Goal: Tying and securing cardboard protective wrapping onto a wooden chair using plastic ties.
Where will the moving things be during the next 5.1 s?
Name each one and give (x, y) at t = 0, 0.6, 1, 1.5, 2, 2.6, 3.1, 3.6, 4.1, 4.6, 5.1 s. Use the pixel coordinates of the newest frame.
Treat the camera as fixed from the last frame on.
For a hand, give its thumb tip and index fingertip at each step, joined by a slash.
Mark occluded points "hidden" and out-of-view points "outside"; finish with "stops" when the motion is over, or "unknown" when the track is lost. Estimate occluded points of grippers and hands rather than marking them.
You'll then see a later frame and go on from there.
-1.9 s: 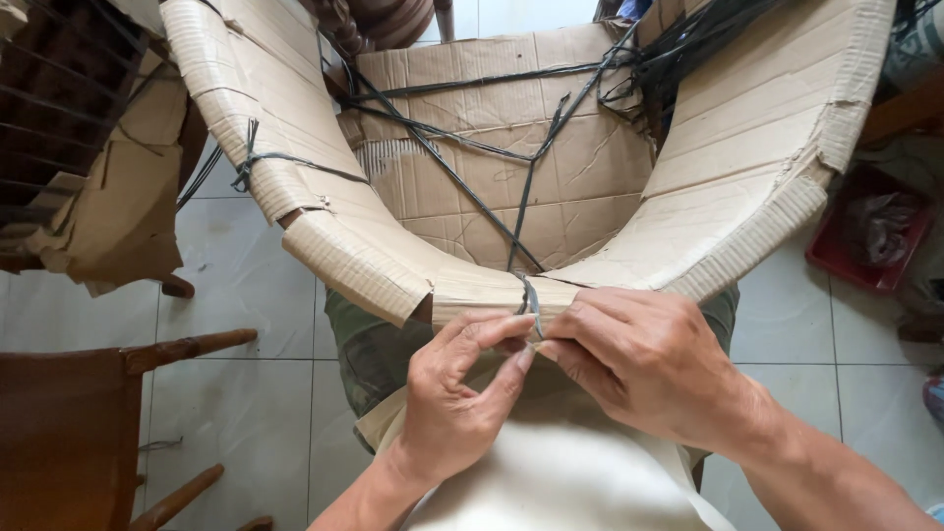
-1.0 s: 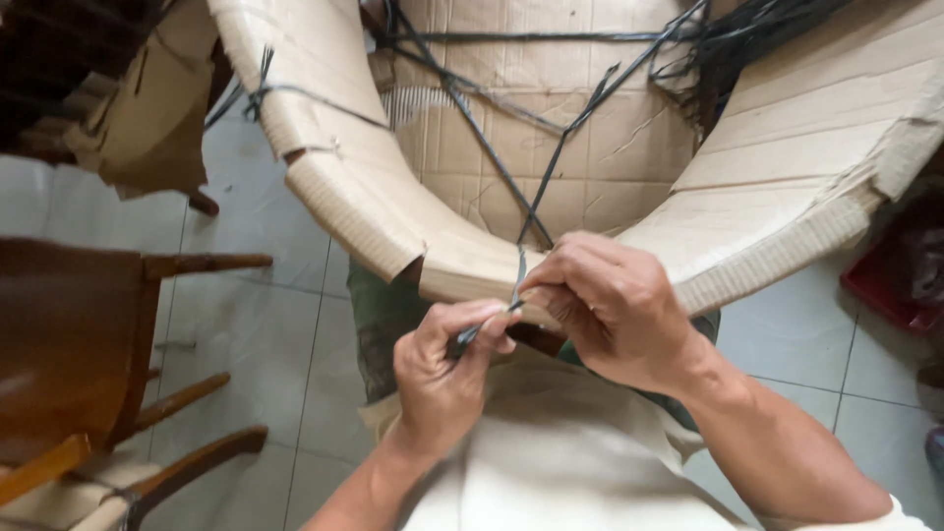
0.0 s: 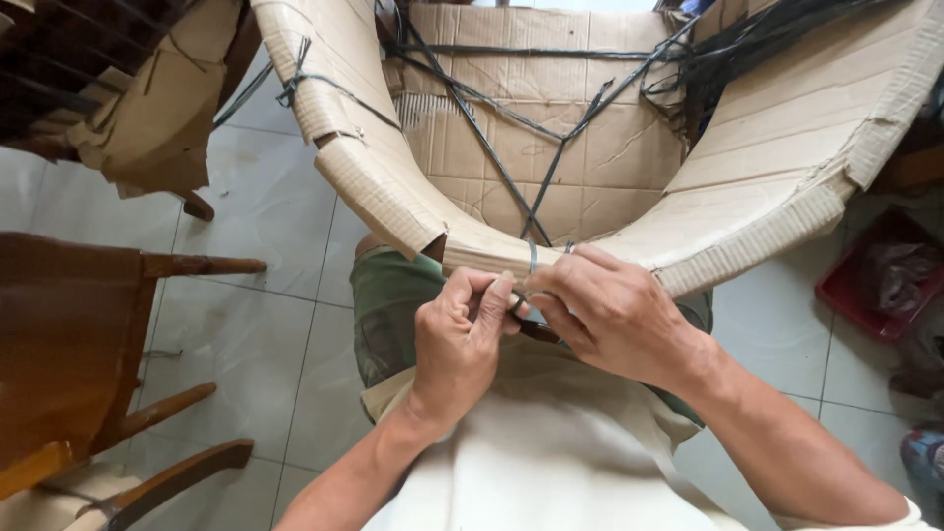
black plastic tie string: (528, 283) (531, 251) (525, 310) (519, 293) (526, 275) (531, 260) (537, 291) (513, 264) (518, 249) (513, 256) (517, 272)
left hand: (513, 286)/(516, 298) (493, 269)/(492, 274) (491, 292)/(491, 297) (525, 309)/(520, 322) (520, 310)/(515, 316) (531, 290)/(531, 267) (527, 295)/(541, 276) (518, 275)/(503, 255) (528, 293)/(490, 248) (521, 293)/(492, 251) (518, 284)/(511, 251)
right hand: (536, 297)/(530, 282) (529, 285)/(522, 294) (531, 289)/(534, 300) (528, 285)/(535, 279) (543, 236)/(556, 237) (557, 289)/(575, 281) (544, 279)/(510, 249) (543, 273)/(533, 260) (533, 266)/(544, 258) (539, 276)/(526, 255) (549, 276)/(542, 254)

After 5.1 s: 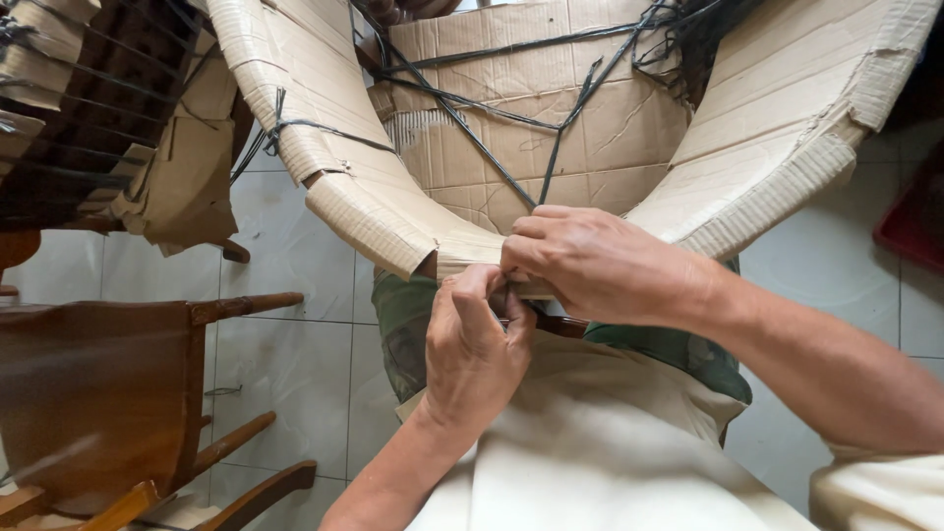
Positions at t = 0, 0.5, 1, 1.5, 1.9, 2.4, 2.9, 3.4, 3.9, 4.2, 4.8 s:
black plastic tie string: (504, 283) (516, 279) (518, 281) (515, 279) (527, 282) (529, 278) (529, 283) (525, 279) (517, 269) (506, 270) (516, 273)
left hand: (508, 294)/(490, 267) (513, 284)/(512, 280) (526, 287)/(519, 281) (525, 286)/(523, 284) (530, 297)/(525, 300) (531, 300)/(527, 295) (524, 274)/(522, 273) (502, 308)/(509, 307) (519, 280)/(523, 280) (497, 279)/(500, 271) (489, 279)/(497, 270)
right hand: (540, 281)/(528, 261) (524, 267)/(540, 282) (527, 268)/(541, 288) (528, 270)/(528, 284) (526, 262)/(549, 263) (528, 249)/(549, 255) (531, 256)/(552, 263) (525, 253)/(545, 258) (530, 261)/(529, 256) (538, 300)/(513, 253) (531, 265)/(518, 258)

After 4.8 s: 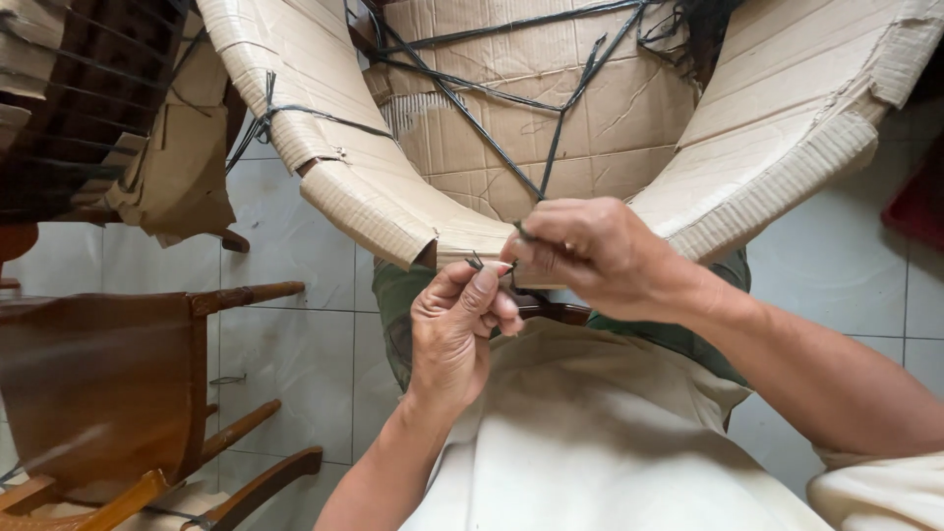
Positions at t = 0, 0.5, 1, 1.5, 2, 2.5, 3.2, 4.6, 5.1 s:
black plastic tie string: (512, 271) (520, 258) (526, 250) (500, 254) (488, 255) (499, 264) (496, 258) (517, 280) (513, 272)
left hand: (483, 278)/(492, 269) (536, 302)/(547, 289) (517, 268)/(518, 261) (520, 280)/(524, 262) (509, 269)/(516, 278) (505, 269)/(492, 267) (515, 290)/(471, 259) (532, 290)/(514, 277) (522, 279)/(511, 273)
right hand: (526, 263)/(513, 257) (498, 199)/(498, 216) (560, 210)/(572, 216) (509, 268)/(510, 259) (529, 268)/(519, 250) (531, 274)/(526, 259) (531, 266)/(514, 258) (523, 258)/(538, 284) (521, 260)/(538, 283)

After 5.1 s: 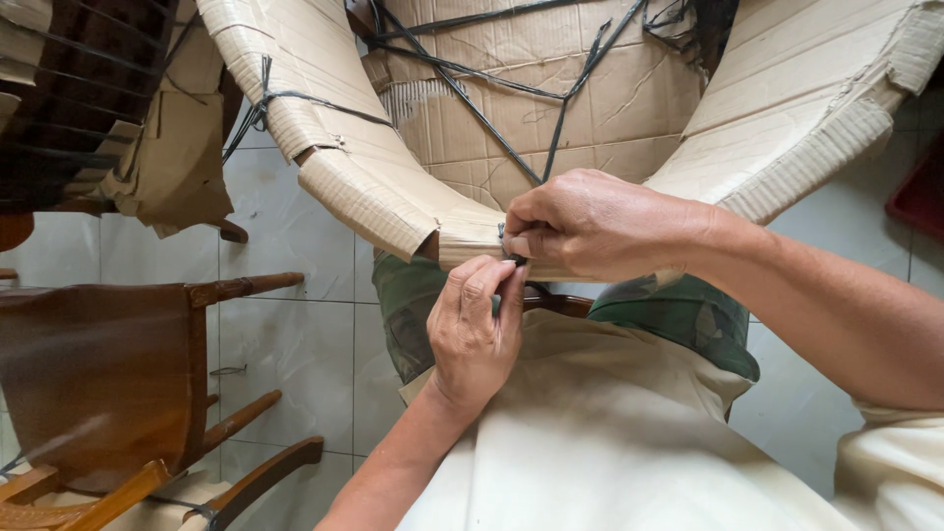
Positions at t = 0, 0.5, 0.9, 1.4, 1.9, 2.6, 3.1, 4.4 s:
black plastic tie string: hidden hidden hidden hidden hidden hidden (679, 44) (572, 27)
left hand: (523, 266)/(513, 259) (522, 262)/(513, 259) (528, 281)/(518, 279) (526, 311)/(519, 304) (503, 380)/(516, 351) (542, 148)/(528, 144) (544, 126)/(530, 113) (560, 26)/(563, 45)
right hand: (523, 246)/(540, 270) (524, 246)/(532, 269) (531, 231)/(539, 246) (538, 209)/(539, 199) outside outside outside (598, 37)/(617, 31)

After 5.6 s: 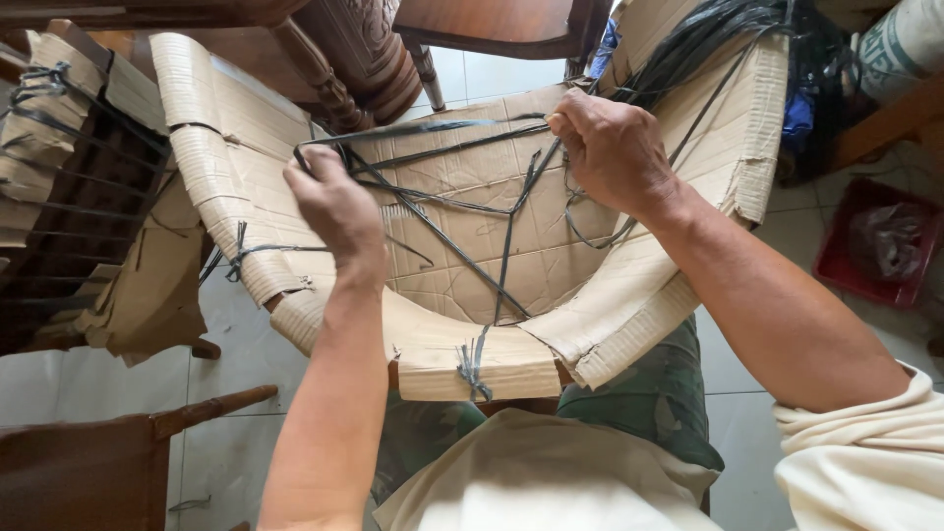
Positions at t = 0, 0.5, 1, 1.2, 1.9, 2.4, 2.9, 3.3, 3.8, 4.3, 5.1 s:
black plastic tie string: (435, 127) (527, 173) (526, 183) (528, 184) (532, 191) (533, 195) (533, 199) (468, 153) (482, 172) (469, 269) (554, 222)
left hand: (304, 160)/(323, 158) (525, 192)/(515, 155) (518, 190)/(526, 187) (522, 200)/(531, 197) (529, 216)/(533, 216) (529, 223)/(529, 222) (536, 219)/(529, 224) (476, 169)/(491, 173) (406, 332)/(392, 299) (362, 360)/(380, 330) (338, 338)/(326, 326)
right hand: (553, 114)/(565, 128) (534, 176)/(544, 170) (532, 173)/(549, 187) (537, 167)/(547, 172) (540, 190)/(564, 194) (541, 202)/(556, 197) (534, 184)/(558, 195) (481, 186)/(470, 179) (506, 178)/(519, 186) (495, 268)/(496, 263) (448, 269)/(455, 251)

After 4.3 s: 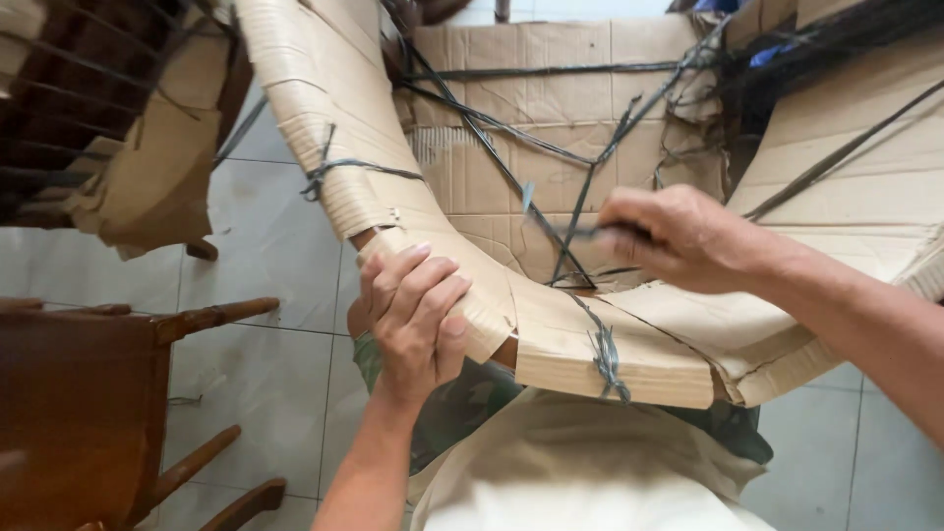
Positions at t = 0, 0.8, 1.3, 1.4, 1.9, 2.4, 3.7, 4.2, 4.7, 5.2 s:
black plastic tie string: (575, 232) (648, 191) (613, 193) (613, 183) (505, 259) (412, 323) (411, 279) (408, 290) (404, 293) (387, 296)
left hand: (468, 326)/(475, 288) (398, 282)/(377, 263) (445, 260)/(445, 244) (450, 254)/(454, 240) (442, 316)/(461, 314) (396, 335)/(408, 362) (384, 281)/(390, 281) (382, 283)/(398, 284) (380, 307)/(382, 289) (263, 280)/(292, 276)
right hand: (611, 237)/(610, 230) (510, 220)/(517, 201) (499, 255)/(502, 257) (499, 259)/(500, 261) (508, 249)/(511, 266) (481, 260)/(506, 266) (410, 262)/(421, 265) (421, 257)/(424, 266) (413, 256)/(412, 261) (422, 292)/(420, 291)

